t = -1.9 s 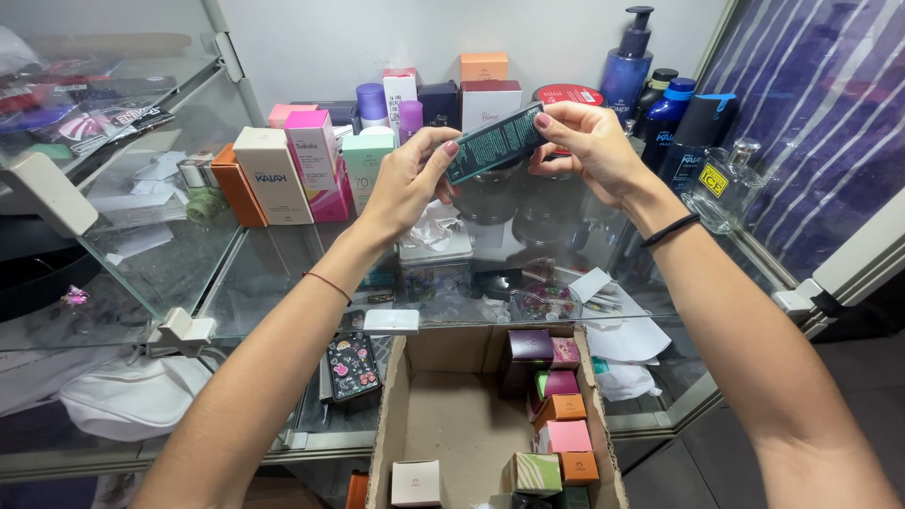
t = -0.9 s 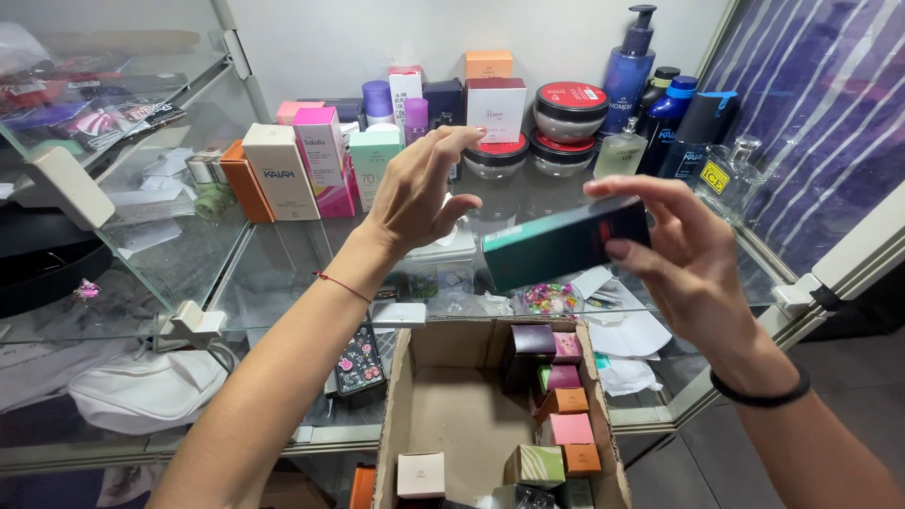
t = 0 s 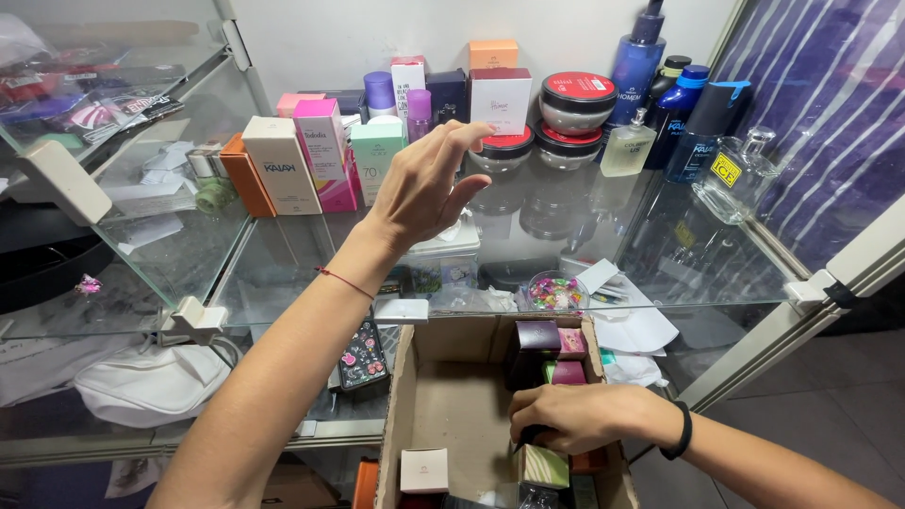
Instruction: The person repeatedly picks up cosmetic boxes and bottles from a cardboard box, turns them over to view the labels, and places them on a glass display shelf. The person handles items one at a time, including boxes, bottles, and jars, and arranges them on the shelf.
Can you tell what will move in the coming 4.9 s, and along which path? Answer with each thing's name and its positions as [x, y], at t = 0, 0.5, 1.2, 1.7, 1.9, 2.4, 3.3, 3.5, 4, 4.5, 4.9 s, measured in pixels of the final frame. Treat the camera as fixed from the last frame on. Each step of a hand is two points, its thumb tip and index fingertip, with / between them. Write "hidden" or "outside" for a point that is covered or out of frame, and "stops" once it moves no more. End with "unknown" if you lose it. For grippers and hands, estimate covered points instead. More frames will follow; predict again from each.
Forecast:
mint green cosmetic box: [375, 158] [375, 158] [375, 158] [376, 153] [427, 148] [476, 161] [482, 138] [482, 139] [481, 130] [470, 115] [482, 120]
left hand: [486, 182]/[487, 134] [489, 181]/[488, 141] [455, 142]/[443, 130] [411, 157]/[405, 121] [440, 153]/[436, 128] [471, 171]/[446, 110] [479, 184]/[460, 130] [479, 182]/[462, 131] [482, 183]/[460, 116] [432, 113]/[439, 119] [473, 153]/[460, 145]
right hand: [548, 441]/[517, 447] [528, 436]/[508, 427] [496, 114]/[493, 117] [494, 147]/[487, 144] [475, 164]/[470, 132] [481, 144]/[477, 113] [510, 108]/[497, 98] [509, 109]/[498, 97] [513, 105]/[505, 95] [498, 126]/[495, 84] [515, 102]/[504, 83]

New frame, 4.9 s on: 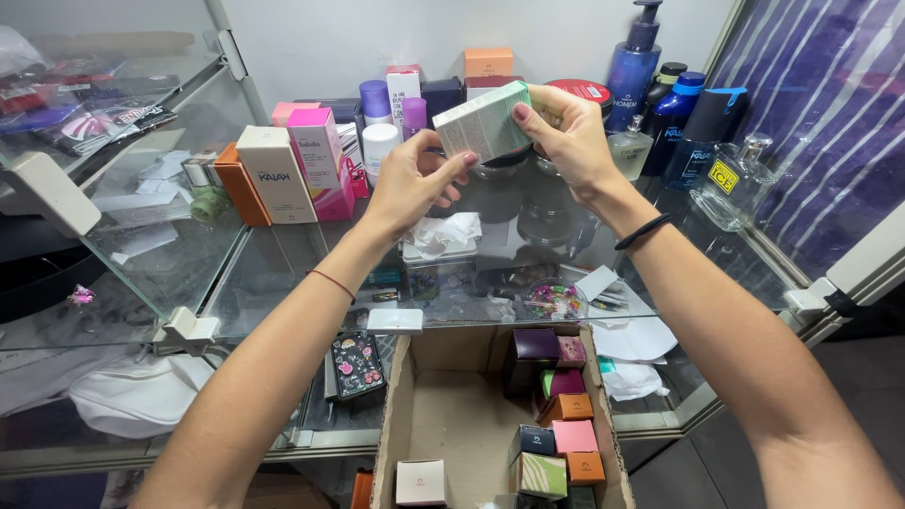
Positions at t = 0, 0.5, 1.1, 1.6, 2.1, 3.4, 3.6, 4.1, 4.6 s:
mint green cosmetic box: [484, 126] [486, 132] [538, 180] [514, 390] [531, 416] stops
hot pink and white cosmetic box: [321, 164] [321, 164] [321, 164] [321, 164] [321, 164] [329, 156] [386, 160] [453, 150] [474, 139]
left hand: [474, 158]/[462, 150] [482, 174]/[470, 156] [451, 139]/[460, 175] [459, 145]/[461, 180] [462, 146]/[464, 180] [350, 130]/[340, 89] [388, 137]/[396, 92] [460, 156]/[464, 115] [466, 139]/[443, 102]
right hand: [516, 108]/[504, 90] [517, 105]/[505, 96] [587, 166]/[577, 119] [521, 399]/[507, 372] [557, 415]/[517, 420] [466, 163]/[461, 147] [451, 194]/[447, 136] [452, 193]/[453, 131] [480, 134]/[485, 109]

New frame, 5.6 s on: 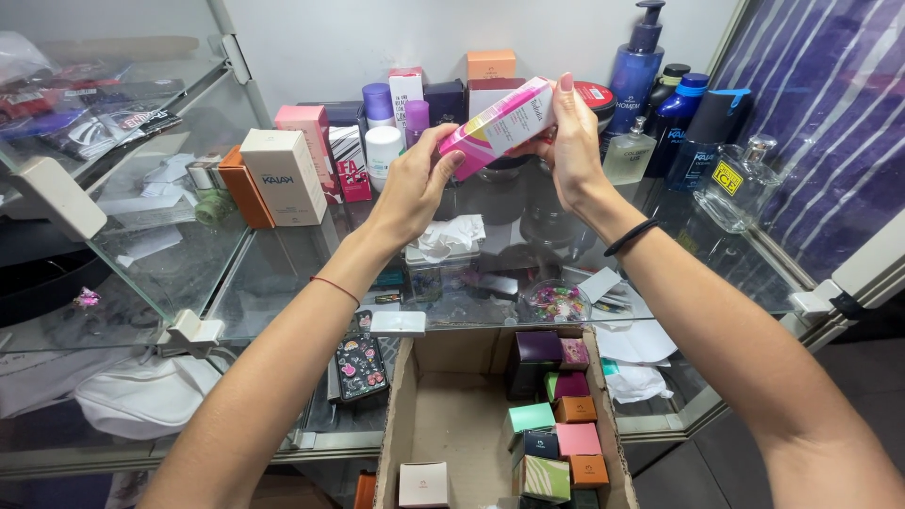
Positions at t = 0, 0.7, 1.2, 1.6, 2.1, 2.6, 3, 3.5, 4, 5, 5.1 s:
hot pink and white cosmetic box: [496, 127] [492, 125] [492, 139] [490, 134] [483, 125] [547, 262] [491, 454] [490, 483] [503, 470] stops
left hand: [460, 153]/[460, 128] [474, 170]/[453, 130] [467, 174]/[460, 134] [473, 173]/[453, 117] [461, 156]/[439, 113] [451, 159]/[434, 104] [447, 155]/[439, 111] [445, 156]/[444, 118] [446, 153]/[446, 134] [311, 147]/[259, 99] [304, 159]/[242, 115]
right hand: [566, 80]/[526, 94] [565, 80]/[525, 71] [525, 104]/[513, 92] [527, 102]/[519, 91] [514, 103]/[511, 104] [596, 245]/[600, 163] [490, 464]/[465, 434] [502, 486]/[492, 473] [502, 483]/[473, 441] [503, 140]/[490, 128] [499, 140]/[487, 128]

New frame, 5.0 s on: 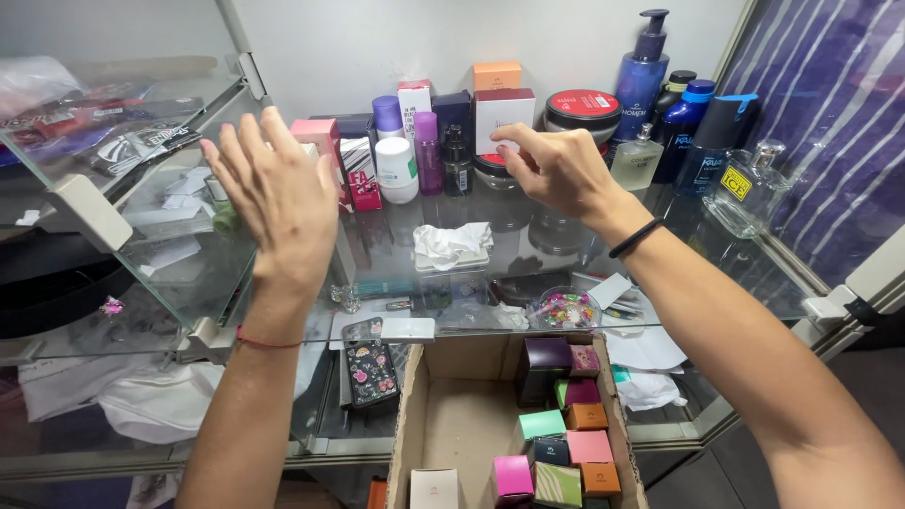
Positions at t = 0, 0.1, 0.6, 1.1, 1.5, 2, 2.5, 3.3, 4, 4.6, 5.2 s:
cream Kaiak perfume box: [314, 177] [314, 177] [315, 186] [448, 188] [510, 172] [501, 171] [500, 171] [503, 154] [503, 138] [504, 141] [498, 131]
crumpled white tissue: [452, 243] [452, 243] [452, 243] [503, 246] [532, 251] stops
left hand: [320, 158]/[270, 114] [312, 170]/[254, 129] [318, 181]/[281, 159] [459, 182]/[429, 155] [505, 182]/[474, 128] [491, 203]/[482, 157] [491, 203]/[481, 155] [499, 184]/[474, 131] [475, 135]/[486, 145] [497, 170]/[487, 151] [481, 159]/[481, 130]
right hand: [506, 149]/[494, 137] [503, 149]/[490, 137] [504, 152]/[491, 141] [479, 186]/[473, 129] [502, 155]/[499, 117] [510, 141]/[506, 117] [513, 140]/[507, 119] [536, 108]/[521, 101] [529, 113]/[526, 93] [534, 104]/[528, 91] [568, 77]/[510, 104]

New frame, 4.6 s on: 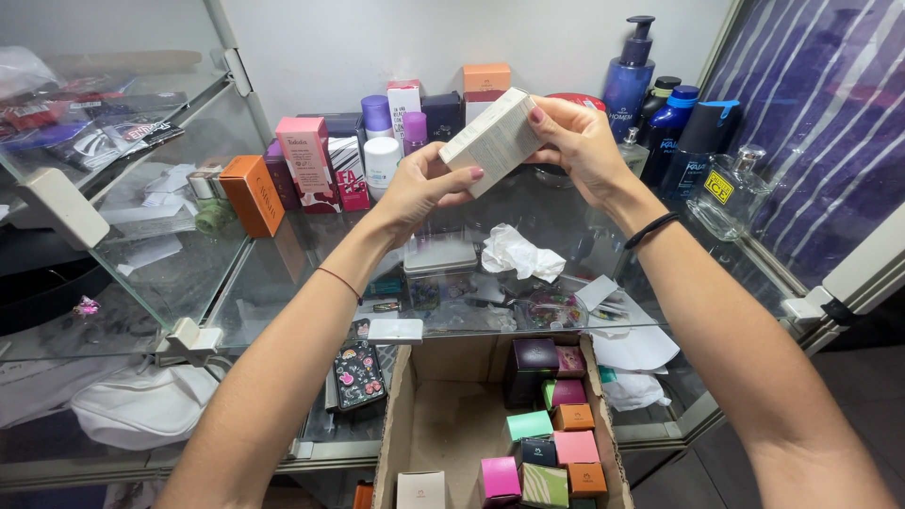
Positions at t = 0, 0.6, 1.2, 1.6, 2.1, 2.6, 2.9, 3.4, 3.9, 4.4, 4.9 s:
cream Kaiak perfume box: [493, 143] [488, 133] [515, 369] [449, 410] [461, 433] [442, 454] stops
burnt orange perfume box: [252, 195] [252, 195] [252, 195] [252, 195] [252, 195] [262, 186] [266, 181] [273, 175] [380, 198] [463, 196] [468, 193]
left hand: [487, 172]/[477, 153] [471, 161]/[470, 132] [449, 146]/[463, 126] [464, 163]/[473, 164] [470, 170]/[468, 171] [283, 170]/[267, 137] [268, 179]/[266, 168] [271, 201]/[255, 162] [397, 185]/[363, 132] [474, 186]/[453, 133] [466, 226]/[462, 173]
right hand: [523, 107]/[517, 94] [557, 81]/[500, 106] [541, 367]/[518, 306] [446, 439]/[432, 390] [462, 450]/[439, 417] [496, 195]/[477, 184] [498, 166]/[483, 161] [509, 162]/[493, 154] [499, 161]/[491, 152] [487, 172]/[479, 152] [496, 167]/[488, 152]

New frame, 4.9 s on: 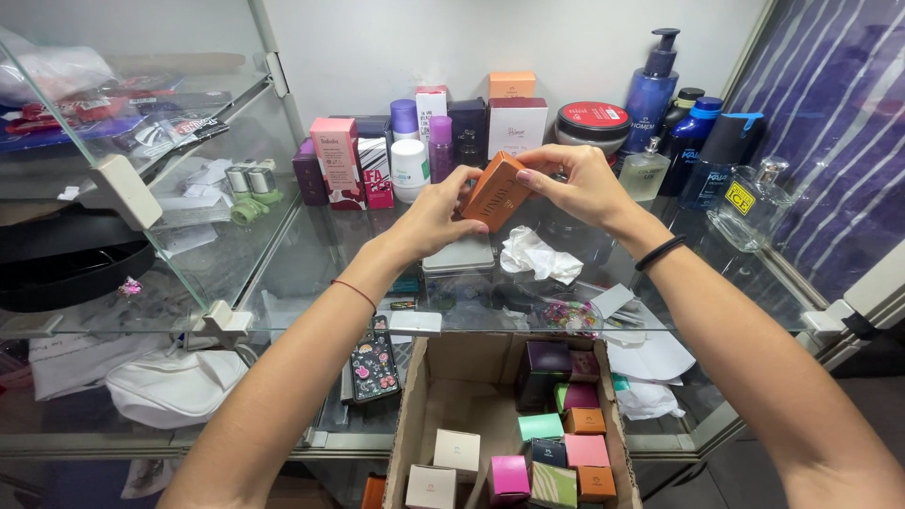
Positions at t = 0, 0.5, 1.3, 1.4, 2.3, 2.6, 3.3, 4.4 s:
burnt orange perfume box: [496, 194] [495, 192] [518, 170] [510, 163] [508, 179] [508, 178] [541, 209] [462, 412]
left hand: [488, 230]/[486, 177] [487, 226]/[487, 177] [503, 203]/[516, 164] [496, 194]/[502, 153] [496, 214]/[489, 170] [495, 210]/[490, 168] [476, 165]/[465, 192] [492, 179]/[485, 198]
right hand: [520, 173]/[513, 158] [517, 173]/[510, 161] [539, 138]/[523, 131] [534, 142]/[513, 132] [524, 152]/[516, 147] [524, 150]/[517, 144] [560, 210]/[568, 159] [457, 400]/[467, 397]

